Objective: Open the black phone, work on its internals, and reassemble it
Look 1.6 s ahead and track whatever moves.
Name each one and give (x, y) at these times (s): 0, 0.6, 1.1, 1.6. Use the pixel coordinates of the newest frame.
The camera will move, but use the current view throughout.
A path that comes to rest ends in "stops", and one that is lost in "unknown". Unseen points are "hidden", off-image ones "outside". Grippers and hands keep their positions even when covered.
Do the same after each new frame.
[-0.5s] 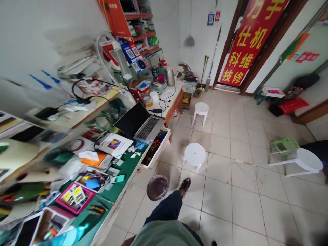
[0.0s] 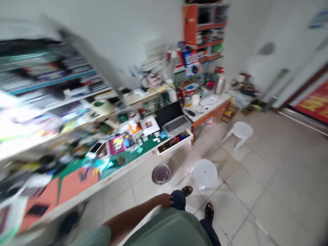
black smartphone: hidden (168, 235) outside outside

